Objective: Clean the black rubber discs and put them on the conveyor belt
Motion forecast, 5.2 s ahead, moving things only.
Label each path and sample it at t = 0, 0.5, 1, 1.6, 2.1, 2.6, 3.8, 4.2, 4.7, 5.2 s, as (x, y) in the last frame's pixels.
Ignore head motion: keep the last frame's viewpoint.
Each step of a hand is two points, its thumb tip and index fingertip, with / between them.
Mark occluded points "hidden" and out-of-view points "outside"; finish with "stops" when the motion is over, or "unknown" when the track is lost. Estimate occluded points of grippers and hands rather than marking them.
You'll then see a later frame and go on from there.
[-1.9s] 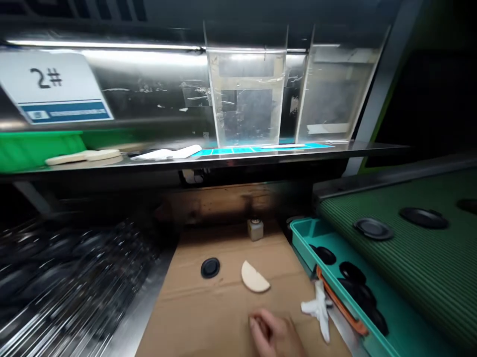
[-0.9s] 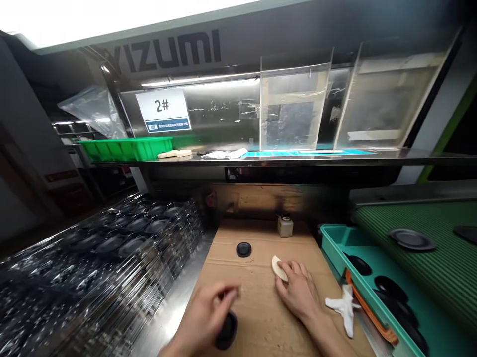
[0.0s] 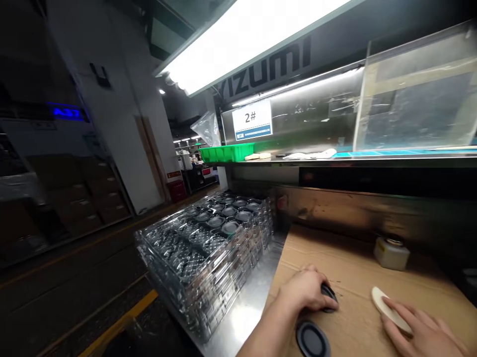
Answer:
cream half-round sponge: (389, 308) (365, 293) (358, 276) (377, 291) (360, 306) (352, 282) (380, 300) (379, 302) (377, 299) (349, 309)
black rubber disc: (328, 297) (338, 286) (342, 282) (339, 278) (346, 285) (344, 289) (323, 268) stops
black rubber disc: (312, 340) (312, 340) (312, 340) (312, 340) (312, 340) (312, 340) (312, 340) (317, 336) (340, 293) (337, 302)
left hand: (345, 315)/(331, 289) (336, 269)/(331, 263) (338, 267)/(352, 272) (332, 261)/(343, 264) (349, 273)/(360, 276) (352, 274)/(360, 276) (321, 255)/(316, 249) (327, 346)/(320, 322) (341, 276)/(348, 284) (341, 280)/(361, 291)
right hand: (387, 322)/(384, 301) (359, 302)/(360, 284) (351, 295)/(345, 277) (374, 299)/(378, 276) (366, 302)/(355, 288) (365, 291)/(356, 274) (384, 305)/(382, 294) (387, 306)/(384, 295) (384, 299)/(379, 287) (357, 315)/(350, 293)

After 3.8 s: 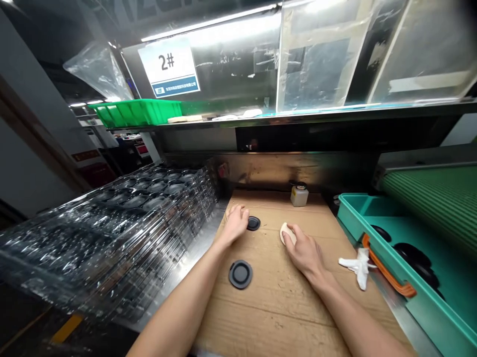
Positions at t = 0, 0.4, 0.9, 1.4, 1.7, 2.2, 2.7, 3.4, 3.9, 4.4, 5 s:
cream half-round sponge: (286, 233) (286, 235) (282, 234) (263, 246) (260, 240) (261, 232) (265, 229) (290, 232) (278, 237) (269, 251) (275, 256)
black rubber disc: (240, 274) (241, 276) (259, 238) (257, 245) (255, 246) (258, 245) (260, 245) (262, 245) (257, 239) (259, 240) (262, 245)
left hand: (248, 213)/(246, 209) (245, 280)/(243, 265) (258, 225)/(263, 229) (258, 228)/(271, 231) (256, 227)/(268, 229) (257, 228)/(270, 229) (259, 229)/(271, 230) (257, 233)/(269, 231) (249, 225)/(261, 226) (256, 228)/(264, 228) (259, 230)/(269, 234)
right hand: (287, 235)/(287, 229) (288, 236)/(288, 229) (282, 232)/(283, 225) (266, 249)/(264, 235) (266, 246)/(263, 235) (264, 243)/(265, 229) (264, 243)/(268, 228) (289, 232)/(294, 228) (276, 237)/(275, 228) (268, 246)/(268, 244) (272, 251)/(269, 251)

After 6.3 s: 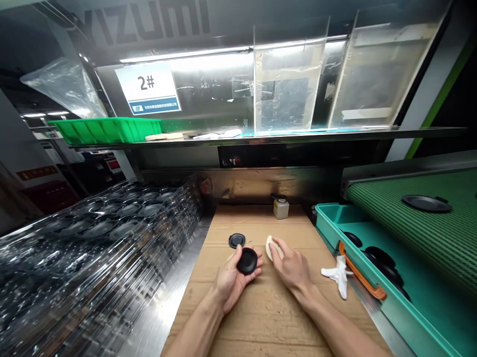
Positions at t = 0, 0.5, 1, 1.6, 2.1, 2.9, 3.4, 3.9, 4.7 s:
black rubber disc: (247, 261) (255, 268) (256, 268) (243, 281) (232, 278) (221, 279) stops
black rubber disc: (427, 203) (427, 203) (427, 203) (427, 203) (427, 203) (427, 203) (427, 203) (381, 206) (252, 242)
left hand: (243, 247)/(254, 248) (270, 283)/(242, 237) (269, 285)/(244, 239) (242, 259)/(240, 271) (240, 288)/(237, 264) (233, 241)/(241, 230) (403, 188)/(393, 173) (399, 204)/(380, 194) (246, 234)/(250, 227)
right hand: (272, 248)/(271, 240) (272, 249)/(272, 244) (272, 250)/(272, 245) (272, 249)/(272, 245) (274, 249)/(272, 244) (274, 246)/(274, 245) (276, 247)/(273, 245) (278, 249)/(274, 251) (267, 247)/(269, 231)

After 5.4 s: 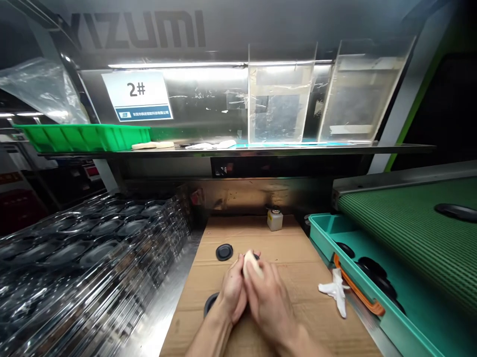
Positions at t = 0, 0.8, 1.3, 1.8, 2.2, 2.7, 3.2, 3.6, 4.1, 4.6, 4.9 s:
cream half-round sponge: (251, 262) (263, 264) (260, 277) (255, 270) (261, 258) (274, 262) (274, 262) (275, 258) (257, 278) (256, 271) (274, 261)
black rubber disc: (253, 258) (244, 264) (250, 270) (251, 276) (254, 270) (252, 266) (260, 266) (265, 270) (256, 265) (252, 265) (250, 265)
left hand: (244, 253)/(254, 251) (238, 252)/(247, 250) (248, 256)/(256, 257) (253, 257)/(258, 259) (251, 257)/(258, 257) (244, 253)/(256, 254) (270, 274)/(251, 244) (278, 288)/(253, 242) (249, 255)/(257, 255) (253, 258)/(260, 259) (254, 260)/(254, 260)
right hand: (253, 275)/(248, 253) (265, 263)/(262, 252) (263, 271)/(257, 269) (263, 265)/(258, 258) (263, 265)/(261, 258) (278, 257)/(276, 254) (276, 258)/(276, 256) (276, 258)/(276, 255) (261, 268)/(259, 255) (263, 266)/(261, 252) (276, 258)/(275, 250)

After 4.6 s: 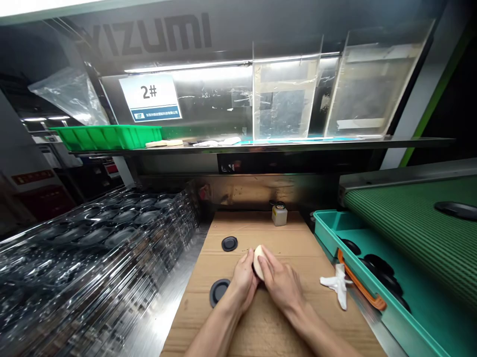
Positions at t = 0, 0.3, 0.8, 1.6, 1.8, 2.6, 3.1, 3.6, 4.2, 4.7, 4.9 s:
cream half-round sponge: (259, 261) (277, 252) (273, 253) (276, 251) (276, 249) (278, 249) (279, 249) (270, 246) (266, 252) (260, 260) (264, 252)
black rubber disc: (255, 255) (253, 255) (217, 287) (217, 300) (214, 302) stops
black rubber disc: (457, 210) (457, 210) (457, 210) (457, 210) (457, 210) outside (262, 254) (264, 260) (261, 263) stops
left hand: (255, 248)/(262, 250) (256, 250)/(257, 250) (225, 276)/(221, 269) (222, 312)/(227, 283) (246, 291)/(243, 261) outside/(465, 197) (266, 248)/(263, 245) (259, 246)/(268, 245) (258, 249)/(265, 246) stops
right hand: (265, 256)/(264, 244) (278, 250)/(278, 242) (278, 251)/(276, 244) stops

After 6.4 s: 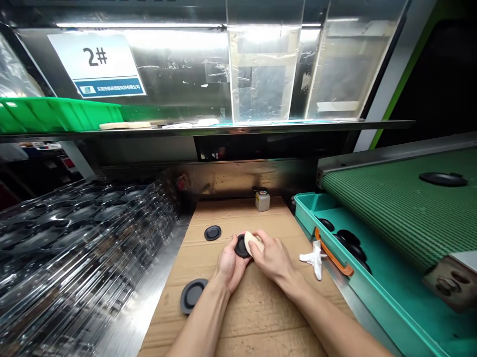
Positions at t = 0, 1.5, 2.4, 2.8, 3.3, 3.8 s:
cream half-round sponge: (252, 243) (266, 233) (264, 233) (244, 253) (253, 246) (252, 234)
black rubber disc: (242, 246) (242, 244) (243, 236) (241, 239) (244, 247) (247, 247)
right hand: (250, 247)/(249, 241) (266, 231)/(269, 228) (263, 230)/(266, 226) (245, 248)/(243, 245) (251, 245)/(247, 242) (256, 236)/(255, 231)

